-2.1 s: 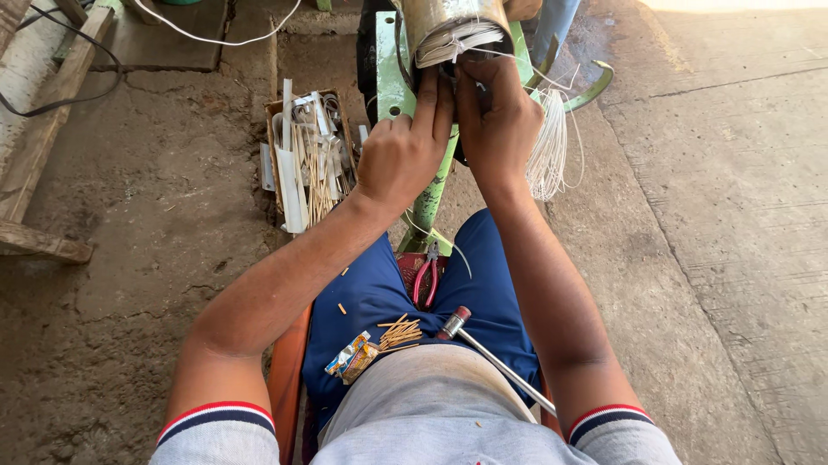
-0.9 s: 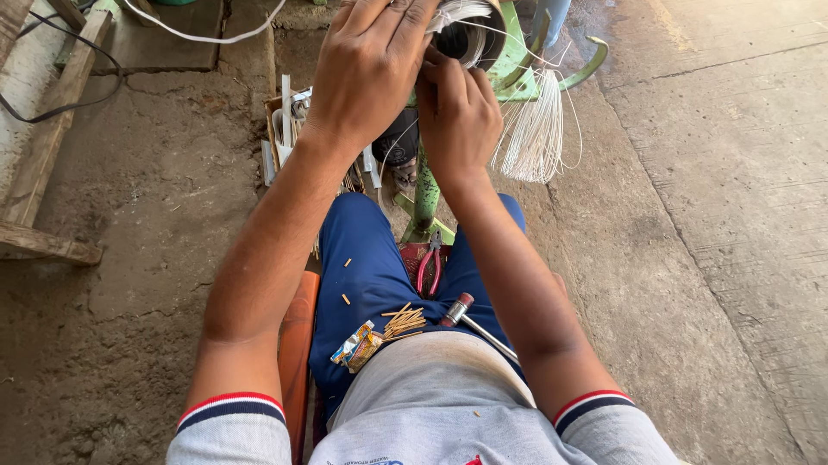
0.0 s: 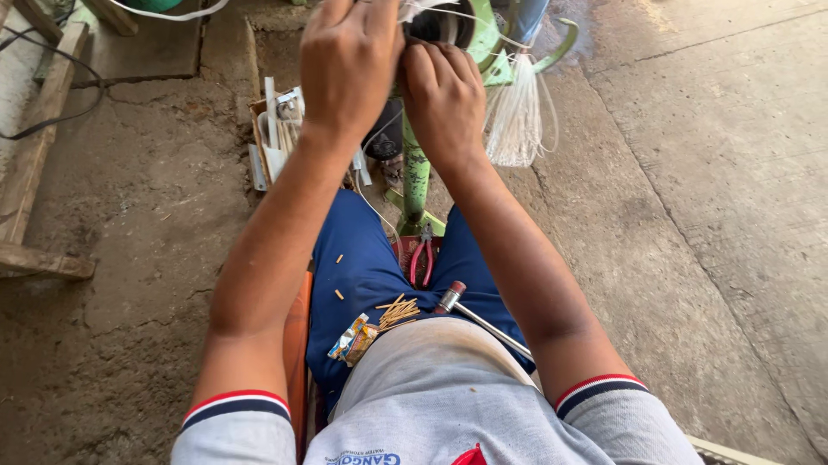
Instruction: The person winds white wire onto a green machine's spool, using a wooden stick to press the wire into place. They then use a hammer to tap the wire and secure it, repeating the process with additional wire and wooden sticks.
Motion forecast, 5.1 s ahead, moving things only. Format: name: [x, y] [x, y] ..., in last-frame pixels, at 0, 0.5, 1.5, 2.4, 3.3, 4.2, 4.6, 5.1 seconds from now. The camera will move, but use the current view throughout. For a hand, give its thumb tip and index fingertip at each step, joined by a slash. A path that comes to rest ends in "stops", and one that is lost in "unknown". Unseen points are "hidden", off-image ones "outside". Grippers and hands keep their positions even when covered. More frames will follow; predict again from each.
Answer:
red-tipped hammer with metal handle: [479, 320] [479, 320] [479, 320] [479, 320] [468, 303] [478, 77] [476, 84] [470, 80]
metal motor stator with white windings: [433, 15] [434, 13] [434, 6] [436, 13] [425, 12] [447, 5] [452, 6] [451, 18]
green swivel stand with hooks: [489, 54] [487, 53] [445, 80] [440, 69] [431, 70] [409, 67] [428, 65] [428, 65]
left hand: [394, 13]/outside [385, 12]/outside [412, 75]/[402, 67] [414, 70]/[404, 61] [424, 100]/[431, 51] [444, 107]/[442, 80] [444, 117]/[445, 89] [442, 119]/[444, 97]
right hand: [405, 62]/[410, 55] [403, 58]/[411, 44] [463, 71]/[444, 49] [442, 56]/[447, 34] [489, 323]/[485, 306] [480, 97]/[501, 85] [478, 97]/[483, 73] [485, 75]/[452, 84]

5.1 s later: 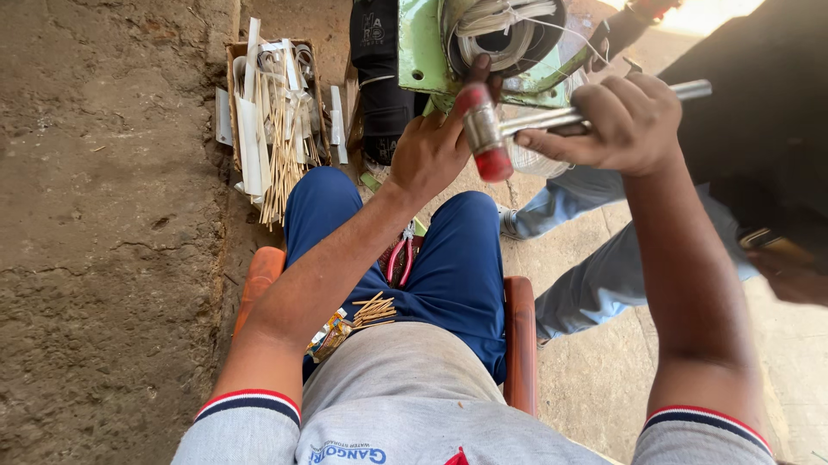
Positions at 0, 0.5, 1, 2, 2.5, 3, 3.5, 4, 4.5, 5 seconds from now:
red-tipped hammer with metal handle: [556, 119] [571, 96] [577, 77] [593, 222] [530, 165] [468, 155] [508, 262] [481, 321] [473, 340] [481, 363]
metal motor stator with white windings: [502, 26] [486, 30] [485, 30] [504, 35] [501, 33] [509, 31] [523, 32] [512, 34] [516, 38] [513, 41]
left hand: [466, 125]/[476, 104] [470, 120]/[463, 100] [464, 124]/[476, 92] [453, 49]/outside [461, 64]/[431, 11] [456, 43]/outside [476, 63]/[459, 30] [429, 31]/[438, 30] [473, 64]/[463, 58] [452, 103]/[488, 67]
right hand: [539, 102]/[513, 106] [548, 89]/[509, 94] [531, 101]/[532, 70] [554, 218]/[587, 216] [507, 166]/[530, 173] [439, 152]/[432, 145] [473, 262]/[473, 254] [452, 316]/[453, 300] [459, 336]/[466, 332] [523, 169]/[539, 139]

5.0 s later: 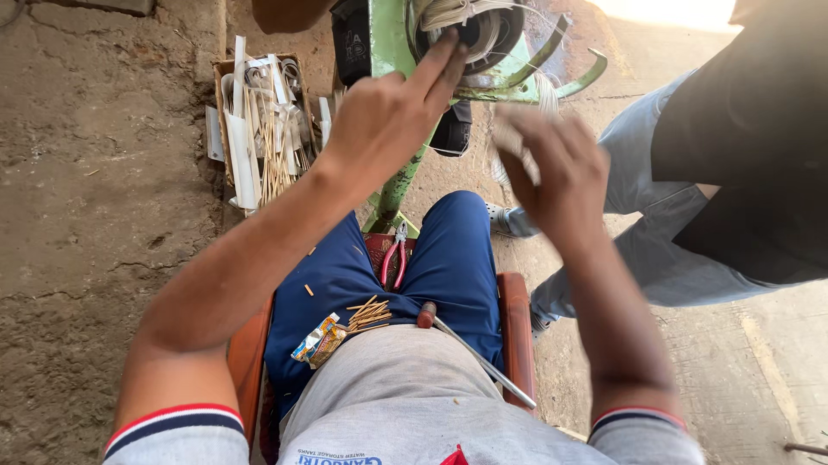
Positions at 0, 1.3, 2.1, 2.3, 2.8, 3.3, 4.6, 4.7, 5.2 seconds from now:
metal motor stator with white windings: [466, 26] [455, 24] [425, 9] [433, 9] outside [439, 21] [453, 20] [463, 22] [433, 39]
green swivel stand with hooks: [461, 83] [461, 83] [425, 78] [431, 80] [425, 67] [438, 76] stops
left hand: [415, 92]/[445, 54] [427, 90]/[439, 55] outside [357, 1]/outside [372, 104]/[340, 55] [461, 128]/[476, 105] [419, 88]/[409, 36] [411, 75]/[404, 42] [423, 116]/[447, 67]
right hand: [489, 151]/[499, 119] [462, 97]/[455, 47] [473, 260]/[475, 248] [469, 257]/[472, 246] [472, 258]/[474, 244] [468, 159]/[468, 133] [459, 79]/[453, 30] [463, 71]/[457, 31] [479, 163]/[500, 126]

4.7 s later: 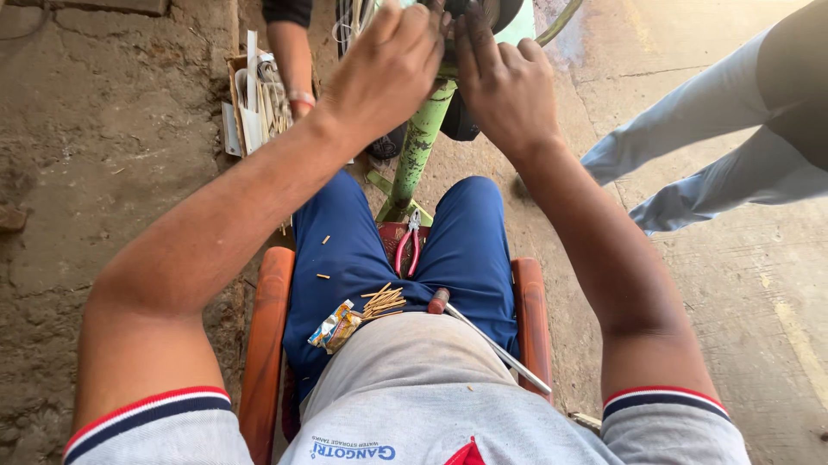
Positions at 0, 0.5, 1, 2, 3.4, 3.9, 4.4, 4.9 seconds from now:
metal motor stator with white windings: [476, 13] [446, 32] [446, 32] [446, 32] [430, 3] [472, 16] [473, 20] [473, 25]
green swivel stand with hooks: [453, 62] [453, 62] [413, 83] [449, 79] [411, 65] [433, 65] [424, 58] [411, 50]
left hand: [423, 67]/[416, 34] [434, 109]/[459, 59] [494, 129]/[484, 85] [409, 240]/[399, 176] [538, 97]/[510, 23] [355, 45]/[355, 17] unknown
right hand: [476, 63]/[469, 22] [491, 157]/[513, 120] [470, 238]/[475, 220] [430, 255]/[432, 228] [457, 257]/[454, 243] [546, 196]/[544, 182] [512, 73]/[523, 59] [466, 105]/[472, 65]

